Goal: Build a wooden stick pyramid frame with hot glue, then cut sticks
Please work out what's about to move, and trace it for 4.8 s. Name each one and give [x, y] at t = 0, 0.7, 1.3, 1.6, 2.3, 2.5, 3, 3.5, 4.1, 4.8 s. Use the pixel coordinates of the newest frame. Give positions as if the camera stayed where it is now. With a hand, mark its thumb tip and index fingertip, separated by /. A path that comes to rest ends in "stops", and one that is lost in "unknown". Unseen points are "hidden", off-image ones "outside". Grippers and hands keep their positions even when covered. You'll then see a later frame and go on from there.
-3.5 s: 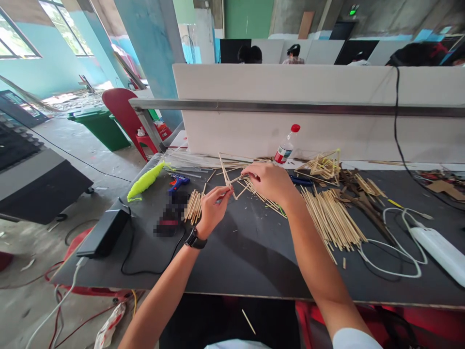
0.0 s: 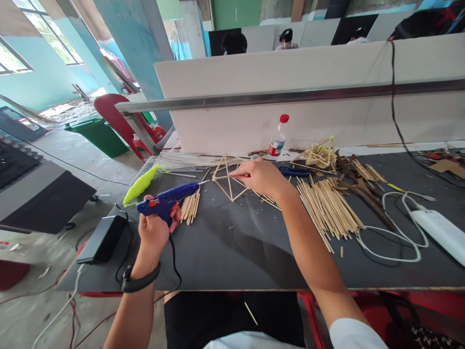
blue hot glue gun: [167, 201] [173, 197] [175, 196] [175, 195] [175, 192] [168, 189] [167, 186] [167, 184] [165, 189] [165, 189]
left hand: [152, 194]/[170, 214] [158, 190]/[169, 207] [161, 190]/[175, 209] [158, 188]/[174, 208] [165, 188]/[177, 204] [156, 186]/[174, 197] unknown

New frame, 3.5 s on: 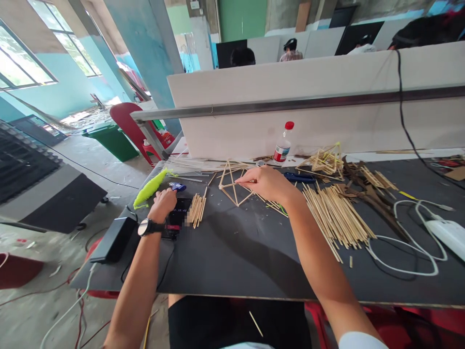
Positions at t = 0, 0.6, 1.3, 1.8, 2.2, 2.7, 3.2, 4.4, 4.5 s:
wooden stick pyramid frame: [235, 183] [235, 182] [232, 181] [225, 173] [226, 174] [220, 179] [226, 188] [214, 178] [213, 178]
left hand: [178, 191]/[177, 197] [223, 197]/[224, 190] [228, 197]/[231, 196] [216, 190]/[219, 189] [216, 191]/[219, 189] [217, 191]/[222, 190] [223, 196]/[228, 197] [216, 193]/[220, 190] [213, 191]/[219, 190]
right hand: [243, 183]/[235, 185] [239, 181]/[233, 183] [236, 182]/[226, 183] [285, 153]/[282, 151] [240, 183]/[240, 187] [212, 195]/[207, 193] [209, 192]/[205, 191] [213, 177]/[205, 196] [215, 174]/[210, 189]

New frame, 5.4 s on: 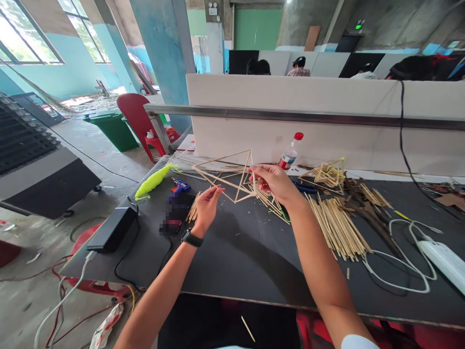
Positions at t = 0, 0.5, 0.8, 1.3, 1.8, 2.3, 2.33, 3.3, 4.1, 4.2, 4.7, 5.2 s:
wooden stick pyramid frame: [232, 175] [240, 181] [239, 181] [238, 176] [238, 179] [242, 181] [242, 181] [238, 178] [237, 176] [236, 176] [235, 184] [239, 180]
left hand: [221, 189]/[222, 187] [227, 198]/[225, 200] [222, 196]/[221, 196] [222, 191]/[222, 192] [224, 190]/[224, 188] [224, 191]/[226, 195] [224, 191]/[226, 195] [223, 190]/[224, 191] [220, 187]/[222, 187] [218, 186]/[222, 186] stops
right hand: [250, 166]/[248, 174] [258, 165]/[256, 163] [257, 163]/[255, 163] [257, 162]/[255, 162] [257, 164]/[254, 161] [257, 166]/[257, 167] [258, 166]/[257, 167] [255, 168]/[255, 168] [259, 166]/[252, 166] [260, 165]/[254, 168] [258, 175]/[257, 173] [262, 170]/[256, 170]

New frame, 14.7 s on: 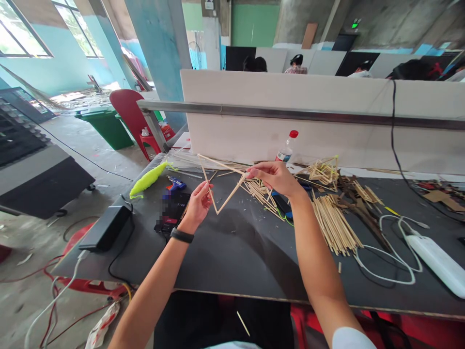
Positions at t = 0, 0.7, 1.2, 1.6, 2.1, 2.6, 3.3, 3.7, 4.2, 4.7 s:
wooden stick pyramid frame: [222, 179] [223, 178] [223, 185] [224, 182] [219, 179] [222, 176] [211, 184] [215, 180] [218, 176] [216, 173]
left hand: [209, 184]/[209, 182] [205, 183]/[205, 181] [206, 183]/[205, 182] [203, 182]/[203, 179] [205, 183]/[205, 181] [203, 181]/[202, 178] [196, 179]/[195, 180] [199, 179]/[198, 177] [202, 182]/[201, 179] [203, 181]/[199, 178]
right hand: [251, 171]/[245, 172] [246, 177]/[244, 174] [247, 173]/[242, 173] [243, 175]/[242, 170] [247, 171]/[241, 172] [242, 177]/[240, 170] [238, 179]/[235, 181] [237, 175]/[237, 173] [239, 173]/[237, 171] [236, 173]/[236, 175]

